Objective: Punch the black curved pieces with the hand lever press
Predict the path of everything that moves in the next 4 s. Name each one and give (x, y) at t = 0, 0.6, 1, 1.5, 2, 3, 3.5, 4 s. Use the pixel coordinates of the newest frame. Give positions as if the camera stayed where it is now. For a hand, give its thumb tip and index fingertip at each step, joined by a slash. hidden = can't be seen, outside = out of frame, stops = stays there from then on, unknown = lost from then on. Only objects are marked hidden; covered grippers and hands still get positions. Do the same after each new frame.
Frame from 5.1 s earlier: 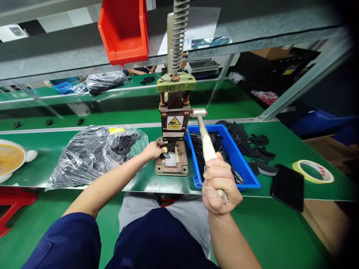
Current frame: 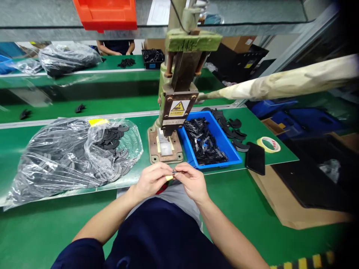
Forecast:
tape-wrapped press lever: (286, 82) (286, 82) (286, 82) (286, 82) (265, 99) (212, 135) stops
small black clip: (174, 173) (162, 171) (155, 150) (164, 137) (165, 138) (164, 141) stops
left hand: (171, 177)/(174, 176) (164, 176)/(165, 176) (156, 158)/(158, 157) (157, 143)/(162, 142) (156, 144)/(164, 142) (120, 159)/(123, 156) (126, 142)/(126, 143) (127, 143)/(134, 140)
right hand: (174, 175)/(173, 170) (169, 180)/(171, 176) (173, 169)/(173, 165) (191, 165)/(189, 165) unknown

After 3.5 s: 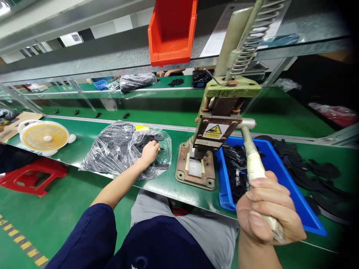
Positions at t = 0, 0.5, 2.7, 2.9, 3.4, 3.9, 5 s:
black curved piece: hidden (164, 152) (185, 157) stops
left hand: (158, 149)/(159, 150) (159, 150)/(166, 149) (189, 158)/(185, 155) (189, 155)/(184, 155) (156, 167)/(161, 164) (160, 157)/(161, 157) (172, 157)/(171, 153)

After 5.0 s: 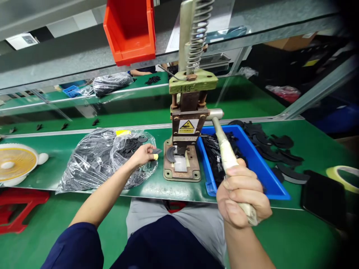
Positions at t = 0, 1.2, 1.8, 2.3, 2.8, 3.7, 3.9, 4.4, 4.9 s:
tape-wrapped press lever: (229, 158) (238, 156) (237, 163) (231, 163) (224, 160) (286, 112) stops
black curved piece: (171, 154) (171, 154) (173, 156) (175, 158) (174, 159) (163, 170) (165, 179) (168, 200) (168, 201)
black curved piece: (155, 151) (175, 159) (176, 159) (176, 160) (175, 159) (165, 167) (167, 178) (169, 199) (170, 201)
left hand: (157, 158)/(156, 154) (175, 155)/(176, 151) unknown
right hand: (225, 197)/(228, 200) (225, 200)/(229, 200) (228, 197)/(234, 205) (225, 197)/(232, 207) (227, 198)/(233, 205) (172, 173)/(170, 180) (169, 183)/(168, 186) (169, 194)/(167, 200) (172, 194)/(166, 186)

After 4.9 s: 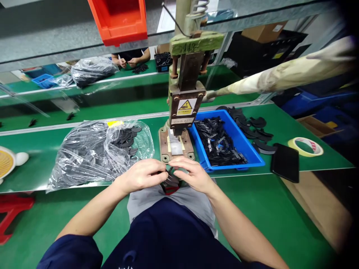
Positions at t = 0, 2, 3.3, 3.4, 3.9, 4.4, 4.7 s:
black curved piece: (172, 178) (88, 110) stops
black curved piece: hidden hidden hidden hidden (156, 139) (171, 155) (172, 151)
left hand: (165, 177)/(167, 176) (121, 123)/(121, 120) (145, 139)/(148, 134) (148, 138)/(152, 135) (152, 140)/(158, 140) (164, 158)/(168, 153) (174, 156)/(172, 155)
right hand: (173, 173)/(167, 167) (166, 171)/(163, 170) (167, 173)/(164, 173) (168, 173)/(164, 173) (169, 171)/(166, 171) (172, 161)/(170, 163) (173, 159)/(171, 160)

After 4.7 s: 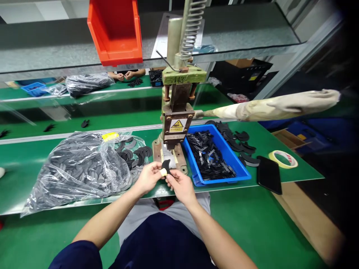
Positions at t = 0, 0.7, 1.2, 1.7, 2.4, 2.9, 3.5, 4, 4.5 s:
black curved piece: (166, 165) (160, 153) (159, 155) (155, 156) (155, 156) (155, 156) (155, 156) (155, 156) hidden
small black clip: hidden hidden hidden (206, 153) (175, 171) (176, 178) (174, 179) (173, 183) (165, 152)
left hand: (168, 171)/(166, 170) (163, 154)/(159, 154) (160, 155)/(158, 152) (155, 157)/(155, 153) (174, 175)/(174, 172) (173, 180)/(174, 178) (171, 182)/(174, 180) (167, 182)/(173, 182) (161, 154)/(164, 156)
right hand: (166, 174)/(164, 175) (223, 145)/(221, 138) (207, 167)/(203, 163) (207, 156)/(206, 151) (179, 173)/(178, 168) (176, 179)/(177, 176) (173, 182)/(174, 179) (173, 179)/(174, 180) (194, 172)/(192, 177)

